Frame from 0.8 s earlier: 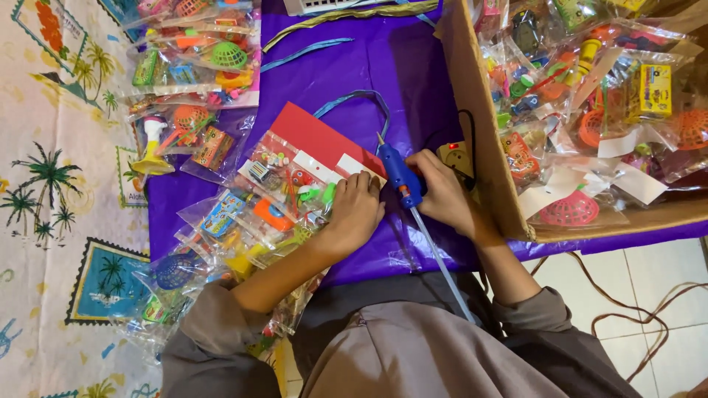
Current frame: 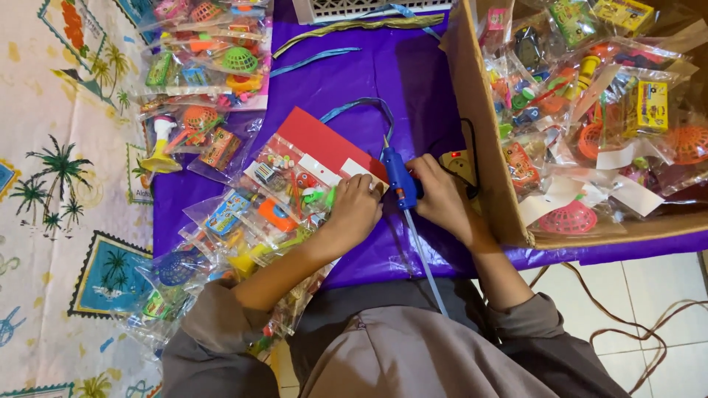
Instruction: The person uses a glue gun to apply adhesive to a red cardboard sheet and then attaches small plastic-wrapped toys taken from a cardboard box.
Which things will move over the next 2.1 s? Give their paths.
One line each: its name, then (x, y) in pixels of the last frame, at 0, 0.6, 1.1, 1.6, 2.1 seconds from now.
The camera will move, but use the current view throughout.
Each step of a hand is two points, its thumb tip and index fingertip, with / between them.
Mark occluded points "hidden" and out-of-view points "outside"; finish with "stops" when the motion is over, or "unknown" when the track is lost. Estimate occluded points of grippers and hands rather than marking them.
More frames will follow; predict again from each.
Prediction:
blue hot glue gun: (398, 178) (383, 178) (375, 168) (376, 157) (374, 163)
left hand: (380, 206)/(378, 189) (352, 203)/(339, 183) (372, 205)/(361, 176) stops
right hand: (404, 192)/(404, 170) (396, 200)/(388, 171) (388, 185)/(376, 159) (397, 182)/(385, 155) (398, 185)/(381, 157)

